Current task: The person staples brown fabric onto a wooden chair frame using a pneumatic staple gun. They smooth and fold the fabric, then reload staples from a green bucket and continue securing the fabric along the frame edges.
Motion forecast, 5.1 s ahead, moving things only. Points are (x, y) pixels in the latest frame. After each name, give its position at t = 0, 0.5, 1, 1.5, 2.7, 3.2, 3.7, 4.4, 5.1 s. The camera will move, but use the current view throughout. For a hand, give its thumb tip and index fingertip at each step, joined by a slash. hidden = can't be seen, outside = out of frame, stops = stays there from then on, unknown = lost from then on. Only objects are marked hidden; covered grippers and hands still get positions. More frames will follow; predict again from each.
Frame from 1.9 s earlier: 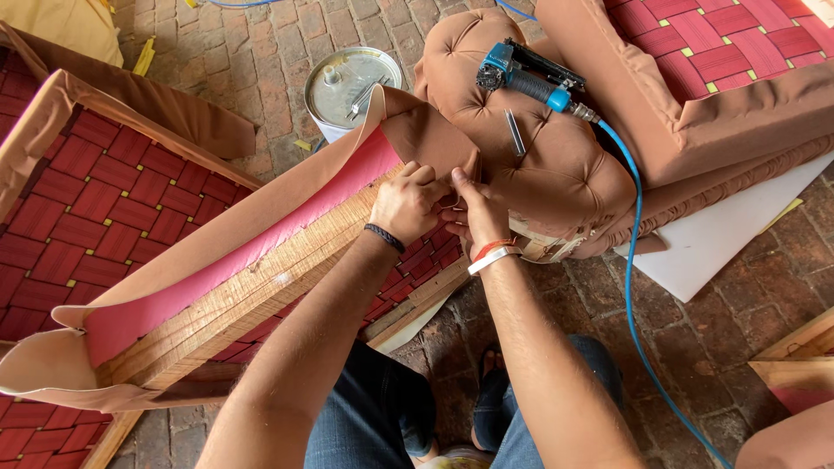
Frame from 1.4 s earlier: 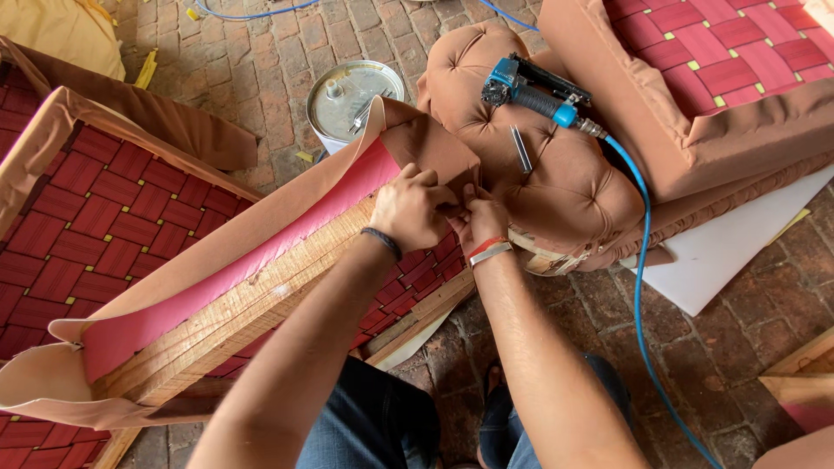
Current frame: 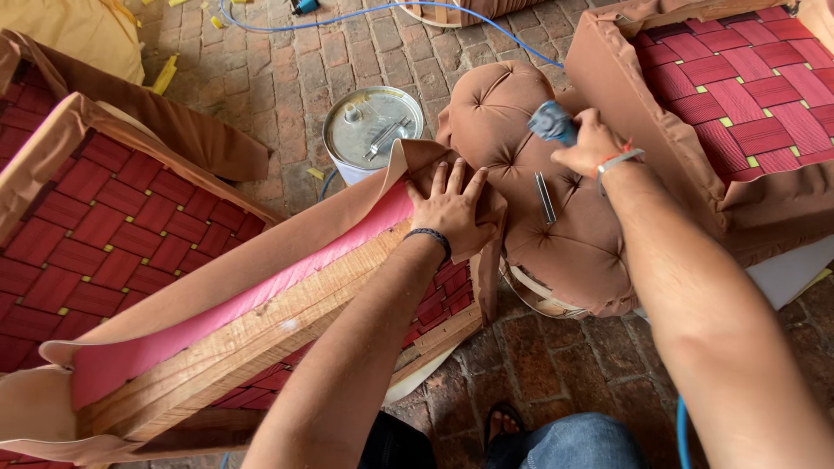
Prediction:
blue pneumatic staple gun: (558, 128) (558, 278) (537, 277) (525, 285) (536, 370) outside (235, 365) (259, 379) (259, 379)
wooden chair frame with pink foam: (271, 331) (273, 328) (275, 330) (273, 335) (295, 388) (309, 401) (295, 399) (301, 410) (333, 379)
brown upholstery fabric: (261, 255) (264, 257) (265, 260) (265, 261) (263, 334) (261, 345) (250, 342) (243, 353) (279, 321)
left hand: (496, 231)/(481, 166) (487, 237)/(481, 166) (489, 240)/(483, 171) (468, 253)/(489, 176) (454, 379)/(447, 307) outside outside outside outside/(170, 431)
right hand: (554, 152)/(580, 115) (536, 288)/(544, 267) (514, 289)/(520, 276) (502, 293)/(506, 277) (507, 373)/(513, 360) outside/(250, 455) (272, 377)/(225, 339) (237, 444)/(238, 437) (224, 463)/(244, 466)

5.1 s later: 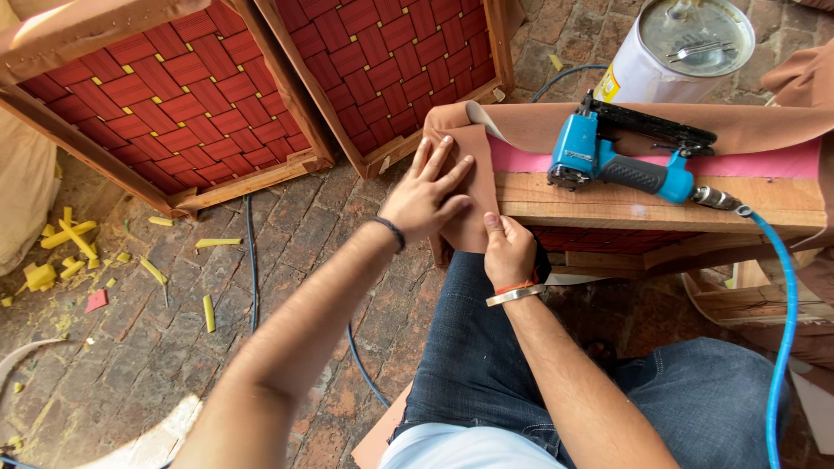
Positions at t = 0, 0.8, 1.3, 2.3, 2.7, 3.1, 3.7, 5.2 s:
blue pneumatic staple gun: (619, 155) (607, 110) (527, 205) (468, 210) (464, 211) (479, 217) (577, 224) (824, 340)
wooden chair frame with pink foam: (639, 202) (635, 157) (634, 130) (634, 133) (631, 135) (636, 137) (639, 202) (599, 211)
brown upholstery fabric: (639, 125) (643, 83) (636, 68) (629, 72) (624, 75) (634, 77) (647, 135) (617, 145)
left hand: (466, 198)/(471, 161) (465, 197)/(490, 134) (463, 179)/(494, 111) (446, 175)/(454, 128) (445, 177)/(454, 129) (450, 178)/(452, 132) (451, 229)/(448, 193) (716, 262)/(758, 214)
right hand: (485, 212)/(484, 227) (571, 162)/(622, 89) (529, 227)/(538, 181) (467, 232)/(474, 191) (457, 228)/(471, 193) (475, 232)/(485, 201) (554, 244)/(564, 247) (800, 326)/(816, 313)

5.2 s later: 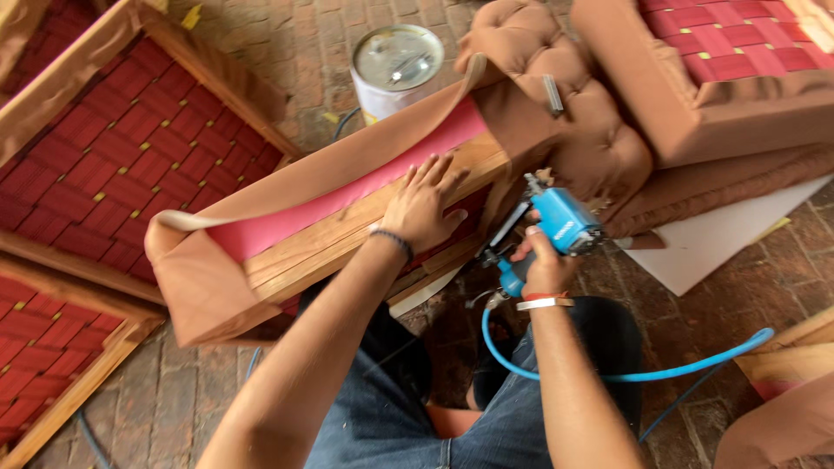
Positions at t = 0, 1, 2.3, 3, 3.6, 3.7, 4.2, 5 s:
blue pneumatic staple gun: (547, 229) (567, 207) (583, 213) (611, 118) (600, 116) (595, 111) (591, 108) (601, 110)
left hand: (461, 216)/(460, 167) (455, 202)/(485, 143) (457, 194)/(486, 144) (462, 194)/(480, 145) (467, 194)/(480, 141) (470, 193)/(481, 142) (464, 190)/(481, 138) (472, 195)/(482, 145)
right hand: (533, 228)/(538, 213) (545, 212)/(542, 203) (575, 210)/(566, 201) (595, 148)/(610, 126) (577, 148)/(584, 107) (575, 143)/(581, 101) (575, 140)/(582, 98) (596, 134)/(611, 109)

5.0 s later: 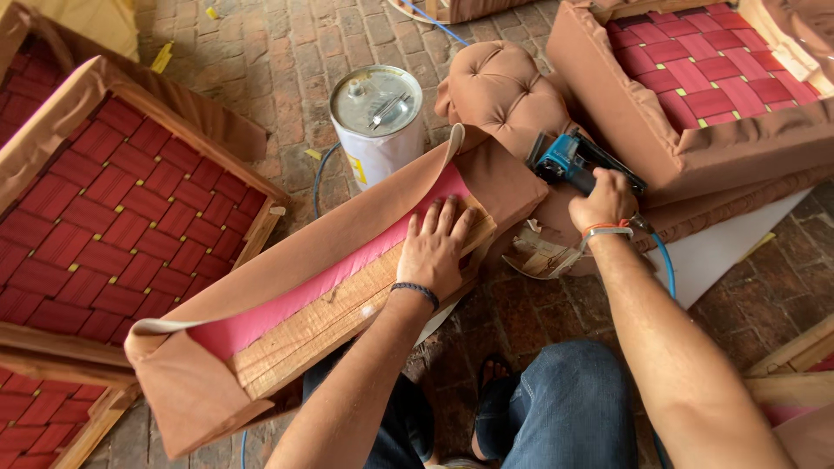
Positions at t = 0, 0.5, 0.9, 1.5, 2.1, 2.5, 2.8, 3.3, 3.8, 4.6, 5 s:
blue pneumatic staple gun: (580, 164) (588, 154) (654, 104) (648, 81) stops
wooden chair frame with pink foam: (349, 300) (370, 281) (372, 299) (375, 307) (387, 277) (387, 286) (390, 301) (377, 271) (386, 241) (385, 270) (370, 305)
brown upholstery fabric: (319, 244) (344, 231) (342, 248) (350, 257) (369, 225) (353, 244) (359, 250) (353, 225) (386, 211) (371, 240) (362, 268)
left hand: (460, 257)/(466, 206) (492, 217)/(467, 180) (497, 231)/(471, 201) (489, 246)/(467, 213) (445, 199)/(433, 204) (430, 204)/(430, 199) (418, 226)/(421, 229) (431, 220)/(431, 237) (474, 203)/(496, 205) (505, 207)/(488, 216) (393, 248)/(395, 256)
right hand: (577, 182)/(590, 158) (590, 199)/(593, 171) (646, 159)/(650, 131) (619, 150)/(627, 134) (474, 213)/(455, 224) (478, 222)/(475, 220) (468, 210)/(463, 218) (459, 220)/(471, 227) (469, 181)/(471, 182) (473, 212)/(483, 238) (481, 215)/(485, 235)

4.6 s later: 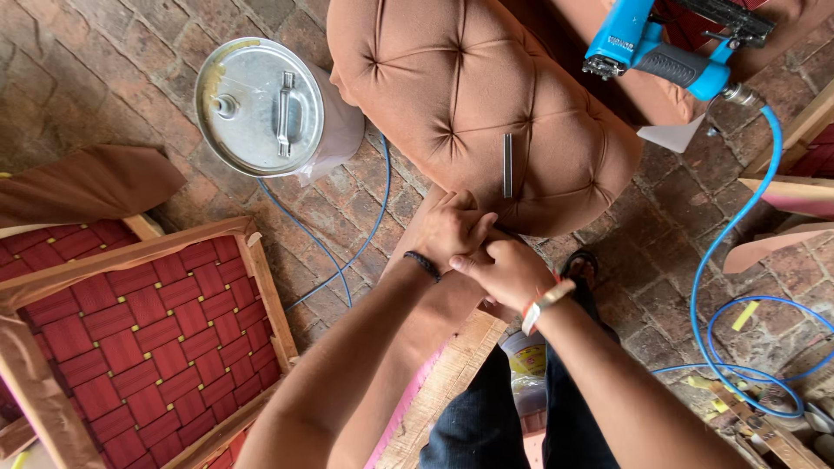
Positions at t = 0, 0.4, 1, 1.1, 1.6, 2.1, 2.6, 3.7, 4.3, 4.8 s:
blue pneumatic staple gun: (671, 42) (671, 42) (671, 42) (671, 42) (671, 42) (671, 42) (671, 42) (668, 91) (568, 284) (569, 288)
wooden chair frame with pink foam: (424, 397) (421, 393) (434, 380) (431, 385) (425, 394) (426, 383) (438, 366) (431, 370) (424, 365) (419, 370)
brown upholstery fabric: (391, 365) (390, 354) (405, 340) (407, 344) (393, 351) (397, 348) (395, 319) (392, 325) (384, 333) (379, 339)
left hand: (494, 219)/(477, 227) (393, 276)/(395, 263) (466, 242)/(467, 211) (474, 238)/(481, 225) (487, 241)/(483, 236) (418, 251)/(414, 224) (509, 248)/(501, 199) (529, 245)/(493, 194) (522, 255)/(496, 194) (537, 264)/(499, 195)
right hand: (465, 260)/(488, 280) (473, 250)/(487, 271) (483, 252)/(486, 263) (485, 251)/(489, 262) (503, 259)/(523, 270) (504, 254)/(508, 268) (512, 254)/(522, 263) (639, 126)/(661, 96) (573, 295)/(568, 276) (581, 296)/(584, 283)

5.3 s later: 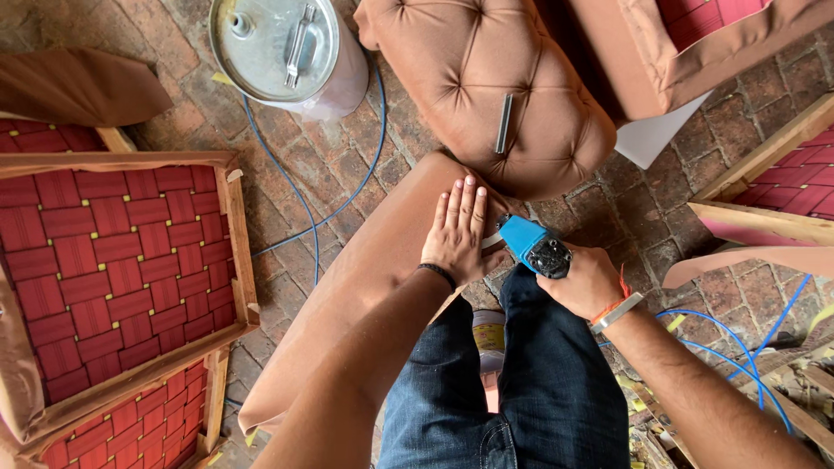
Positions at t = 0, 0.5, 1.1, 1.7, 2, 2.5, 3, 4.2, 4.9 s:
blue pneumatic staple gun: (536, 248) (536, 233) (533, 220) (577, 235) (563, 222) (554, 202) (559, 213) (528, 244) (529, 239)
wooden chair frame with pink foam: (388, 310) (384, 313) (379, 316) (395, 320) (396, 323) (387, 329) stops
brown upholstery fabric: (358, 276) (353, 278) (351, 278) (359, 286) (362, 282) (355, 286) (353, 285) (355, 292) (350, 293)
left hand: (508, 251)/(478, 186) (497, 263)/(466, 205) (497, 262)/(468, 202) (499, 238)/(480, 192) (490, 225)/(483, 186) (493, 220)/(487, 181) (485, 222)/(488, 182) (451, 243)/(440, 211) (440, 247)/(431, 214)
right hand: (539, 270)/(544, 257) (541, 256)/(551, 249) (539, 245)/(553, 242) (567, 266)/(585, 269) (559, 249)/(572, 250) (548, 221)/(562, 227) (556, 235)/(557, 232) (531, 264)/(528, 257) (530, 271)/(531, 252)

